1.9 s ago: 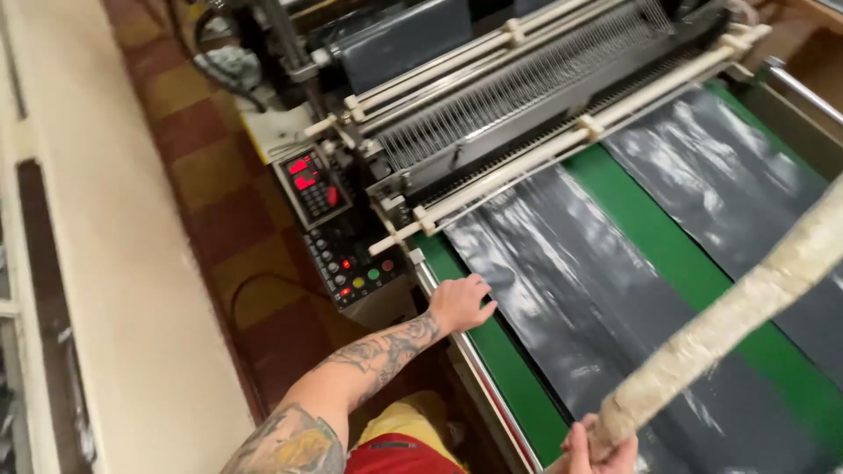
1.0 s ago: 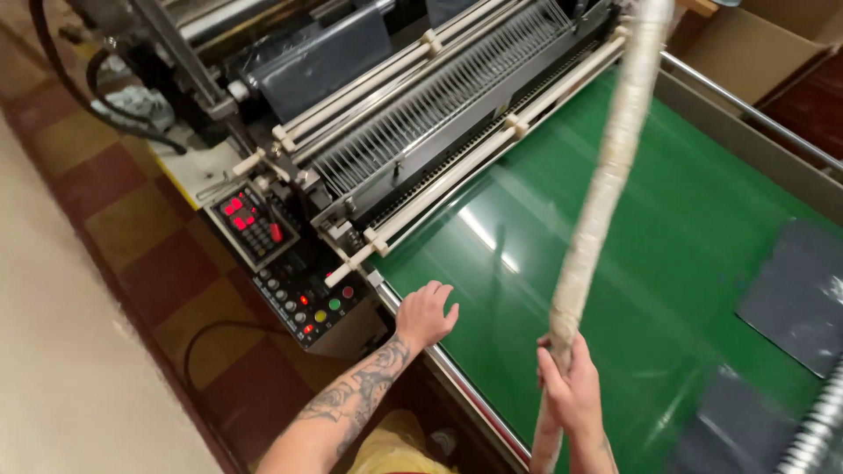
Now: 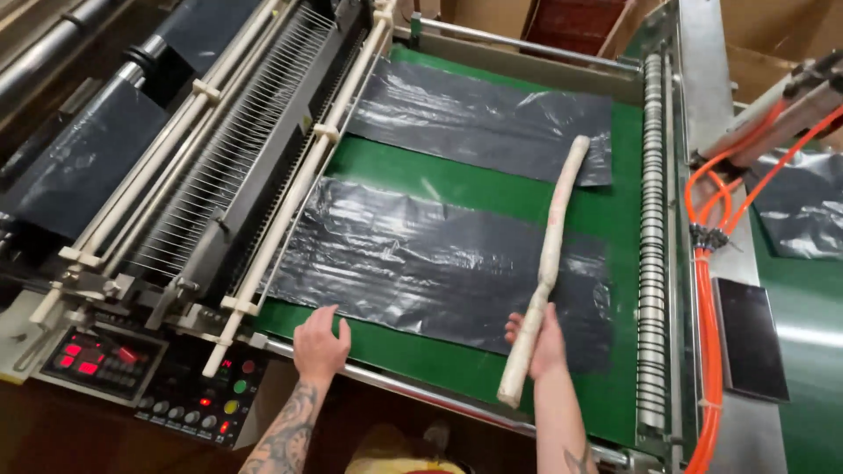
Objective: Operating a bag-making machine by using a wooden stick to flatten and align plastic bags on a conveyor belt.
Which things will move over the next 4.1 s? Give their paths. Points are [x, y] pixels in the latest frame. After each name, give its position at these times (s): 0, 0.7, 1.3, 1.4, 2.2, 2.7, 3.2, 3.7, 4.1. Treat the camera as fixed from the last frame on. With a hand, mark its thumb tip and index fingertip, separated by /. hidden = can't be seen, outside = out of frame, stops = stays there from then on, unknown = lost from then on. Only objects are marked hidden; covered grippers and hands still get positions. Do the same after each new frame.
long pale wooden stick: [549, 263] [522, 264] [390, 185] [362, 169] [566, 248] [506, 242] [384, 218] [525, 251] [561, 266]
left hand: [343, 321]/[339, 308] [350, 324]/[343, 319] [345, 321]/[338, 319] [339, 314]/[338, 308] [358, 314]/[345, 305] [356, 308]/[351, 281] [328, 288]/[324, 317] [335, 292]/[335, 287] [365, 311]/[355, 297]
right hand: [547, 303]/[522, 310] [469, 383]/[475, 365] [384, 316]/[394, 309] [359, 304]/[373, 302] [516, 352]/[525, 354] [473, 366]/[483, 364] [399, 347]/[405, 324] [490, 356]/[501, 356] [512, 368]/[523, 367]

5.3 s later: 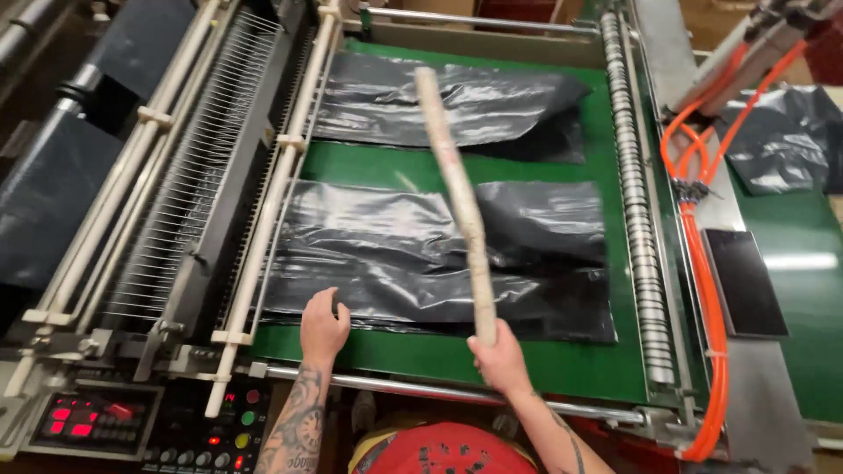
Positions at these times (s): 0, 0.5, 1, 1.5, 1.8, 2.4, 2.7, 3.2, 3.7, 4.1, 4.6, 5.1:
long pale wooden stick: [469, 224] [549, 241] [435, 220] [421, 205] [550, 236] [477, 227] [389, 224] [422, 215] [564, 251] [490, 224] [371, 231] [525, 235]
left hand: [339, 306]/[337, 289] [351, 310]/[345, 300] [329, 299]/[321, 283] [317, 295]/[304, 284] [348, 306]/[343, 299] [350, 303]/[344, 294] [329, 298]/[321, 285] [323, 300]/[318, 288] [358, 311]/[350, 301] [354, 305]/[347, 295] [327, 301]/[320, 284] [397, 299]/[414, 302]
right hand: [472, 340]/[482, 335] [514, 335]/[531, 328] [447, 341]/[453, 334] [438, 328]/[440, 313] [522, 331]/[531, 334] [481, 365]/[485, 357] [440, 367]/[445, 351] [438, 337]/[444, 330] [521, 334]/[524, 341] [484, 360]/[493, 341] [431, 366]/[434, 349] [507, 338]/[520, 338]

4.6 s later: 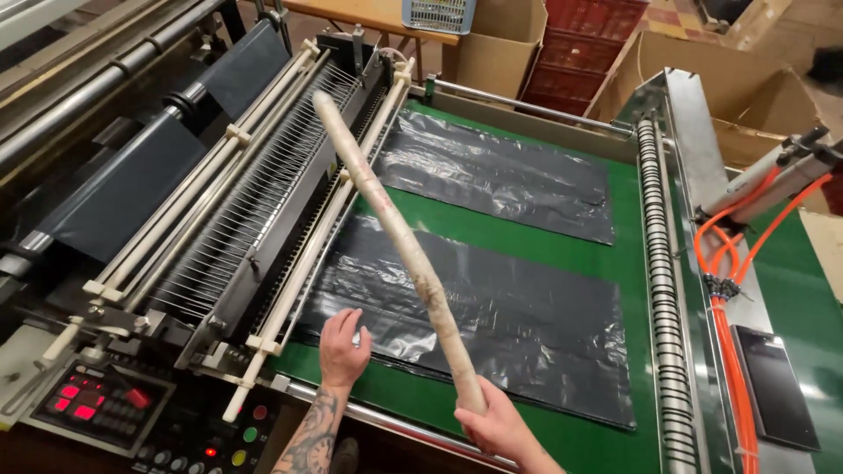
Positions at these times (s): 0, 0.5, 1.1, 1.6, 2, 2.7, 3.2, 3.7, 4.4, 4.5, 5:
long pale wooden stick: [419, 270] [556, 302] [517, 263] [413, 264] [486, 271] [540, 300] [435, 255] [510, 281] [528, 285] [495, 277] [398, 282]
left hand: [362, 327]/[359, 310] [444, 335]/[455, 342] outside/[553, 442] outside/[524, 473] outside [424, 357]/[410, 347] [358, 328]/[358, 311] [356, 342]/[357, 348] [366, 341]/[366, 352] [366, 342]/[369, 349] [346, 341]/[349, 348]
right hand: [454, 411]/[458, 395] [526, 401]/[537, 403] [549, 428]/[559, 416] [446, 403]/[451, 378] [471, 380]/[480, 377] [518, 414]/[519, 404] [456, 395]/[462, 390] [486, 385]/[494, 382] [511, 424]/[522, 414] [494, 423]/[504, 411] [448, 416]/[451, 403]

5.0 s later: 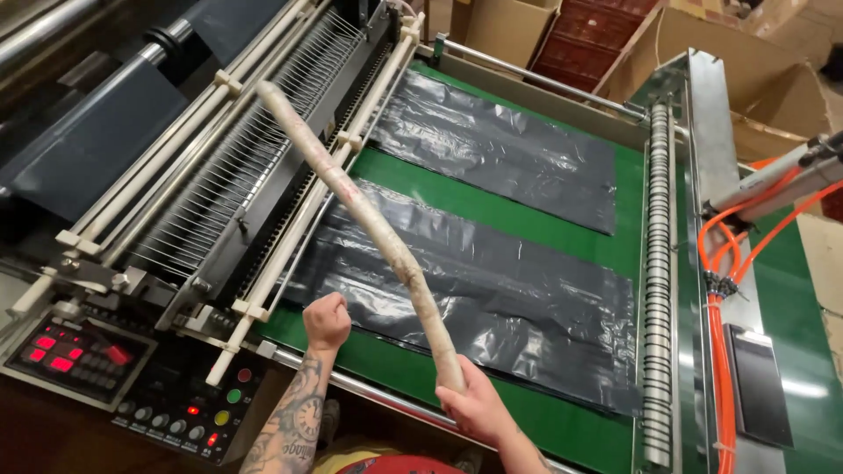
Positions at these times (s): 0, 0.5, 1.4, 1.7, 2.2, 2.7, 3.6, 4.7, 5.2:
long pale wooden stick: [395, 253] [555, 284] [363, 243] [328, 215] [390, 257] [391, 256] [387, 251] [595, 272] [402, 269]
left hand: [336, 309]/[339, 316] [337, 309]/[341, 316] [400, 271]/[391, 256] [333, 325]/[320, 313] [346, 349]/[331, 339] [348, 342]/[333, 340] [346, 347]/[334, 338] [595, 259]/[590, 265] [391, 338]/[374, 317]
right hand: [437, 391]/[440, 379] [520, 370]/[536, 370] [427, 448]/[436, 379] [501, 450]/[522, 442] [501, 450]/[537, 459] [500, 448]/[536, 455] [745, 432]/[793, 384] [760, 420]/[784, 386] [815, 416]/[809, 370]

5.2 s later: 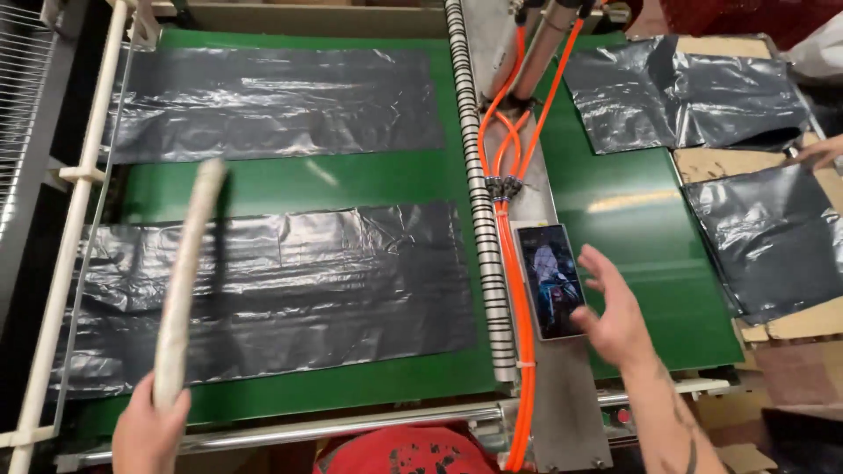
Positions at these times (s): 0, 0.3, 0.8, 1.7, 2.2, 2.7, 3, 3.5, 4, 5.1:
long pale wooden stick: [178, 309] [140, 307] [153, 348] [377, 213] [191, 309] [89, 251] [281, 225] [307, 233] [126, 309] [331, 244]
left hand: [187, 394]/[168, 376] [170, 412]/[151, 400] [172, 410]/[147, 393] [375, 218]/[381, 216] [201, 421]/[182, 405] [123, 328]/[76, 315] [291, 224]/[274, 217] [310, 238]/[313, 229] [172, 413]/[136, 400] [341, 238]/[335, 220]
right hand: [576, 311]/[587, 249] [589, 279]/[564, 227] [329, 412]/[328, 365] [366, 354]/[372, 322] [356, 359]/[358, 326] [338, 375]/[320, 328] [331, 388]/[323, 344] [366, 420]/[379, 396] [354, 386]/[352, 351] [379, 396]/[387, 375]

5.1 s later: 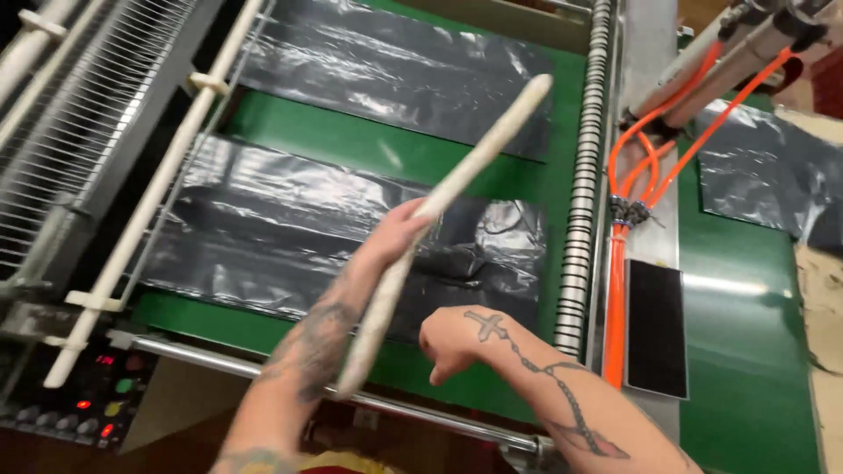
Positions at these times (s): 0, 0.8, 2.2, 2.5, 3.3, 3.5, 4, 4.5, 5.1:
long pale wooden stick: [421, 221] [151, 170] [262, 230] [186, 174] [429, 240] [304, 212] [188, 199] [336, 182] [389, 250]
left hand: [435, 218]/[432, 199] [178, 273]/[141, 251] [263, 341]/[240, 316] [205, 272]/[172, 247] [429, 232]/[432, 225] [303, 260]/[290, 228] [207, 302]/[171, 278] [335, 187]/[328, 174] [395, 266]/[394, 232]
right hand: [433, 383]/[443, 366] [425, 347]/[424, 321] [409, 352]/[413, 320] [409, 348]/[410, 312] [376, 343]/[388, 323] [373, 346]/[387, 324] [403, 354]/[408, 321] [381, 349]/[390, 325] [378, 354]/[405, 337]

